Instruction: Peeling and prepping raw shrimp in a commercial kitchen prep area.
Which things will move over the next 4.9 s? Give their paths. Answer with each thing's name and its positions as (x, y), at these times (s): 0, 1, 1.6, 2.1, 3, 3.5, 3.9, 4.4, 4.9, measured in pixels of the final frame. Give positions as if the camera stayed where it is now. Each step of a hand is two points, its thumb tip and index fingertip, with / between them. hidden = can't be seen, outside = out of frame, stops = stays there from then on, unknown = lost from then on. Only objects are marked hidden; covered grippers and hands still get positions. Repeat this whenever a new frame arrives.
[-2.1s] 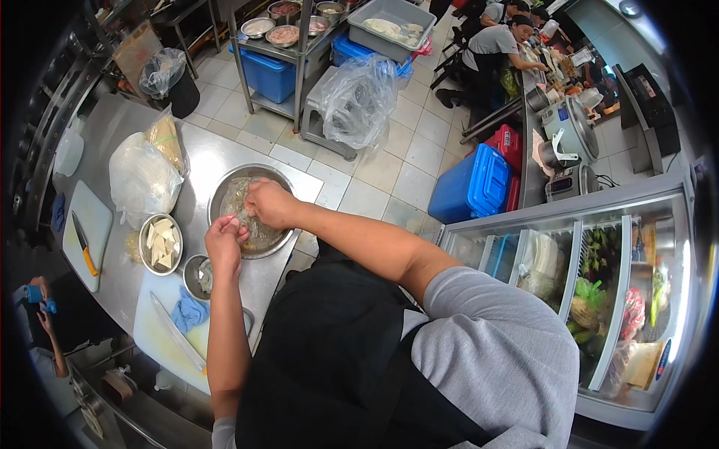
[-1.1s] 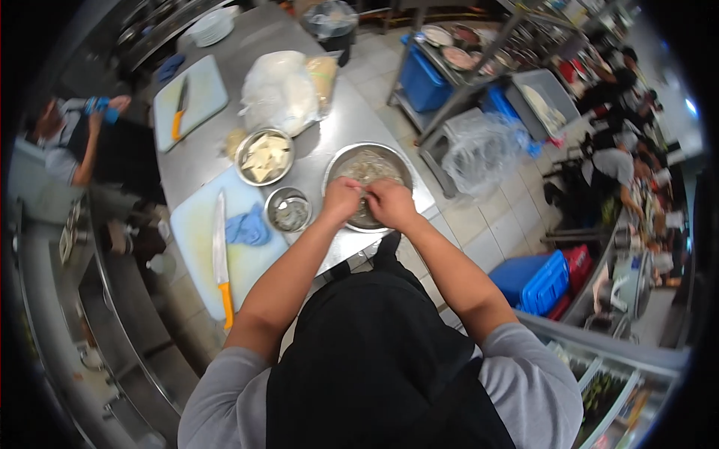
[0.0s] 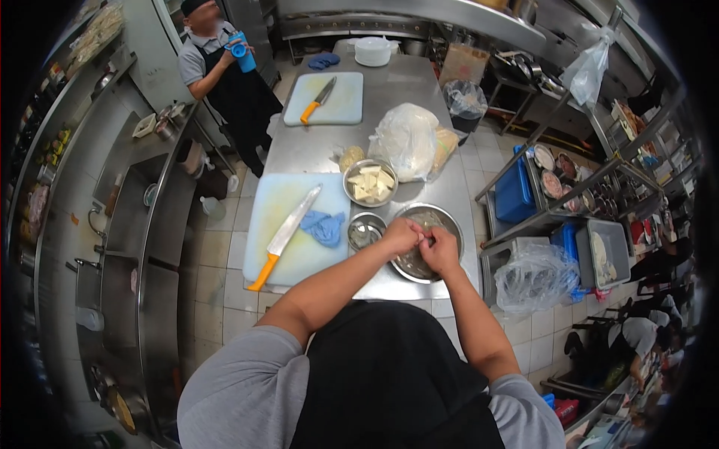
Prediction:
raw shrimp: (425, 237) (415, 234) (417, 230) (417, 228) (420, 231) (363, 225) hidden hidden hidden
left hand: (420, 236)/(421, 233) (416, 234)/(414, 231) (419, 231)/(414, 223) (413, 235)/(413, 227) (413, 230)/(418, 225) (364, 226)/(366, 217) (398, 253)/(397, 242) (423, 236)/(418, 234) (420, 229)/(421, 226)
right hand: (422, 238)/(428, 237) (420, 230)/(419, 231) (420, 230)/(420, 225) (429, 228)/(429, 223) (434, 232)/(436, 238) (432, 238)/(431, 229) (407, 251)/(411, 243) (428, 236)/(431, 233) (427, 238)/(432, 229)

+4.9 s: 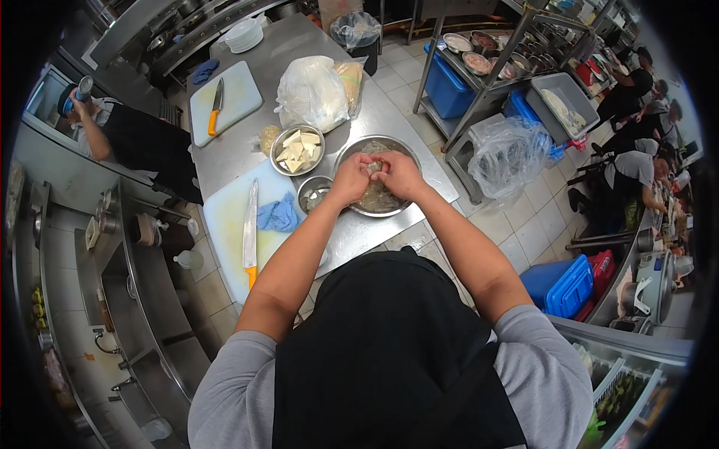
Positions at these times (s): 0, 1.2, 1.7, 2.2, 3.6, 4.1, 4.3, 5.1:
raw shrimp: (374, 167) (367, 167) (371, 162) (372, 164) (365, 160) (346, 165) (351, 167) (363, 157)
left hand: (368, 168)/(368, 164) (359, 165)/(358, 162) (366, 162)/(363, 159) (367, 163)/(364, 160) (359, 163)/(359, 158) (342, 162)/(344, 157) (345, 163)/(347, 161) (353, 161)/(355, 155)
right hand: (379, 172)/(379, 161) (372, 167)/(368, 162) (373, 157)/(371, 159) (379, 163)/(373, 159) (375, 157)/(373, 160) (384, 163)/(385, 163) (384, 164)/(379, 151) (375, 146)/(370, 146)

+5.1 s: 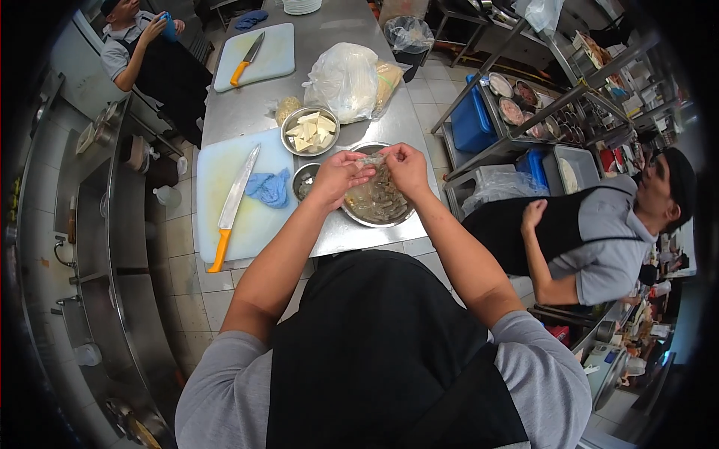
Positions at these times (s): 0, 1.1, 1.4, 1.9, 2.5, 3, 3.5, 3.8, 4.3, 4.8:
raw shrimp: (372, 163) (369, 175) (369, 181) (382, 185) (368, 172) (325, 174) hidden hidden hidden hidden
raw shrimp: hidden hidden hidden hidden hidden hidden hidden (392, 160) (376, 178) (362, 172)
left hand: (361, 164)/(364, 158) (363, 196)/(370, 172) (366, 200)/(368, 178) (373, 183)/(375, 172) (363, 176)/(363, 167) (327, 176)/(324, 169) (320, 195)/(319, 195) (338, 175)/(337, 174) (378, 183)/(372, 173) (360, 176)/(360, 168)
right hand: (387, 157)/(383, 155) (405, 164)/(407, 163) (391, 191)/(392, 187) (390, 188)/(391, 184) (388, 177)/(390, 176) (396, 158)/(400, 146) (393, 162)/(398, 150) (402, 164)/(404, 160) (383, 177)/(382, 179) (371, 180)/(371, 167)

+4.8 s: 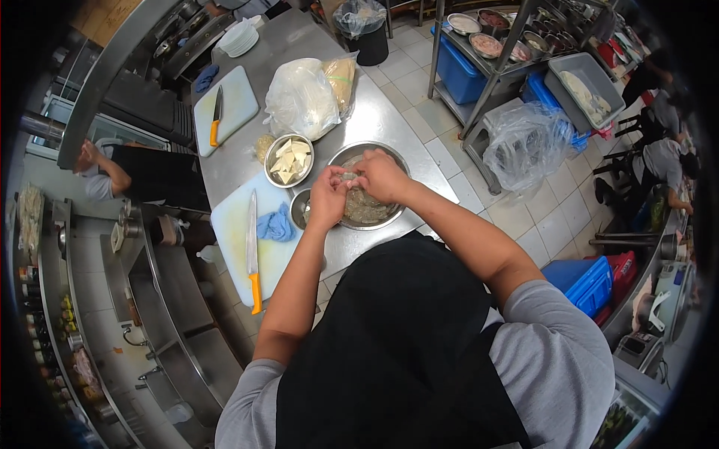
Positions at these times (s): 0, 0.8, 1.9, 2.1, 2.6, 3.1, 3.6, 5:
left hand: (348, 181)/(347, 174) (345, 180)/(343, 176) (355, 177)/(353, 174) (355, 175)/(352, 171) (349, 175)/(348, 169) (343, 173)/(344, 165) (338, 172)/(338, 167) (375, 199)/(365, 189)
right hand: (359, 181)/(355, 169) (359, 182)/(352, 173) (359, 173)/(363, 172) (362, 169)/(361, 170) (359, 164)/(357, 161) (356, 171)/(360, 180) (365, 162)/(372, 172) (384, 173)/(373, 156)

